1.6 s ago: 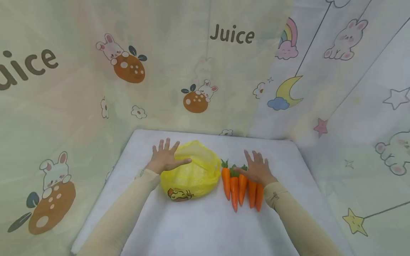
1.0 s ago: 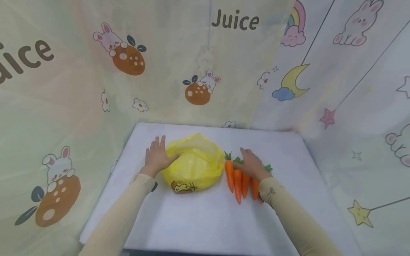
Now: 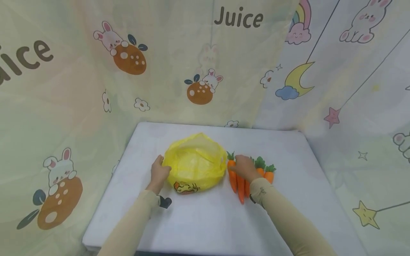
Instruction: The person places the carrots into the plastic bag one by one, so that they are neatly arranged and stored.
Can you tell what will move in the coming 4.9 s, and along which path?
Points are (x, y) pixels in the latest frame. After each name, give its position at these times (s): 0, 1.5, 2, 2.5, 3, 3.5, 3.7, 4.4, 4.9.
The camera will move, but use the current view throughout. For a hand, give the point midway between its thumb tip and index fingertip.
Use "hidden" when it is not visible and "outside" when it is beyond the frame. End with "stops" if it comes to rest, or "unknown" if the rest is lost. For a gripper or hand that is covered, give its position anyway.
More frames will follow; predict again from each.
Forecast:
orange toy carrot: (232, 174) (229, 169) (220, 159) (194, 157) (186, 155) (182, 165) (181, 166) (178, 165) (177, 165)
left hand: (164, 162) (156, 170) (157, 170) (158, 171) (159, 171) (162, 170) (163, 170) unknown
right hand: (234, 165) (230, 164) (222, 152) (195, 149) (189, 150) (186, 159) (185, 161) (184, 161) (182, 164)

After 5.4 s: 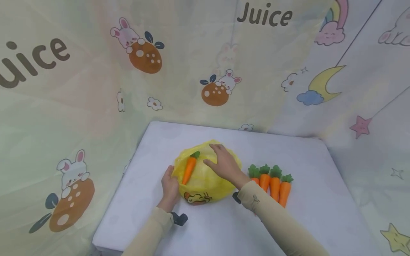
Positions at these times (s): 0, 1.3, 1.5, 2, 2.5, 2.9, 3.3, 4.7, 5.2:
orange toy carrot: (255, 183) (255, 183) (255, 183) (256, 196) (254, 194) (251, 189) (243, 176) (206, 163) (205, 171)
right hand: (208, 153) (259, 175) (257, 183) (255, 189) (254, 190) (253, 180) (244, 166) (209, 156) (208, 164)

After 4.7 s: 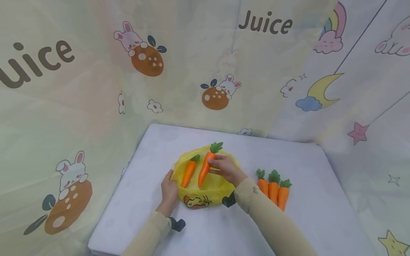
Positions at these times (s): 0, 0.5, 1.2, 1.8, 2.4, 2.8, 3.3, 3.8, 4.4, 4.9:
orange toy carrot: (206, 166) (204, 174) (203, 175) (198, 175) stops
orange toy carrot: (263, 188) (263, 188) (263, 188) (263, 188) (263, 188) (263, 188) (263, 188) (263, 188) (268, 196) (259, 198)
right hand: (209, 159) (207, 168) (206, 170) (203, 171) (205, 168) (232, 155) (265, 164) (267, 182) (261, 188) (253, 188)

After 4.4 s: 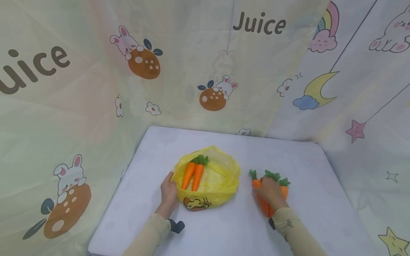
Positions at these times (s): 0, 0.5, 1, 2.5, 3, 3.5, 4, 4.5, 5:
orange toy carrot: (260, 195) (252, 196) (240, 184) (210, 166) (209, 174) (208, 175) stops
right hand: (260, 188) (253, 188) (242, 173) (215, 156) (213, 167) (212, 170) (214, 169) (219, 165) (261, 157)

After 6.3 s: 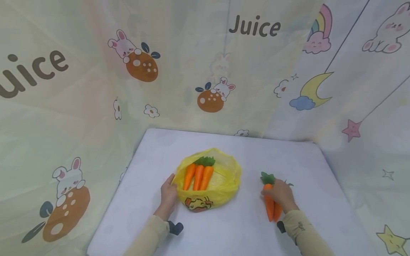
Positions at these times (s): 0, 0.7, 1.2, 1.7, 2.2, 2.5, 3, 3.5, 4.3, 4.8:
orange toy carrot: (269, 201) (259, 204) (245, 195) (223, 187) (216, 167) (215, 163) (217, 172) (217, 176) stops
right hand: (270, 192) (260, 195) (248, 184) (224, 177) (221, 158) (221, 156) (221, 167) (220, 171) (222, 170) (253, 157)

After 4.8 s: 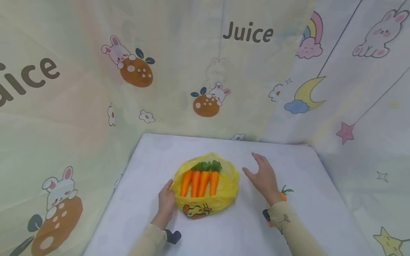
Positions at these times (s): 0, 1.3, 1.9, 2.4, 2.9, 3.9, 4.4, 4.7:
orange toy carrot: (281, 200) (278, 209) (269, 206) (241, 192) (215, 177) (219, 180) stops
right hand: (250, 161) (286, 200) (272, 198) (240, 181) (216, 167) (221, 173) (222, 180) (223, 182)

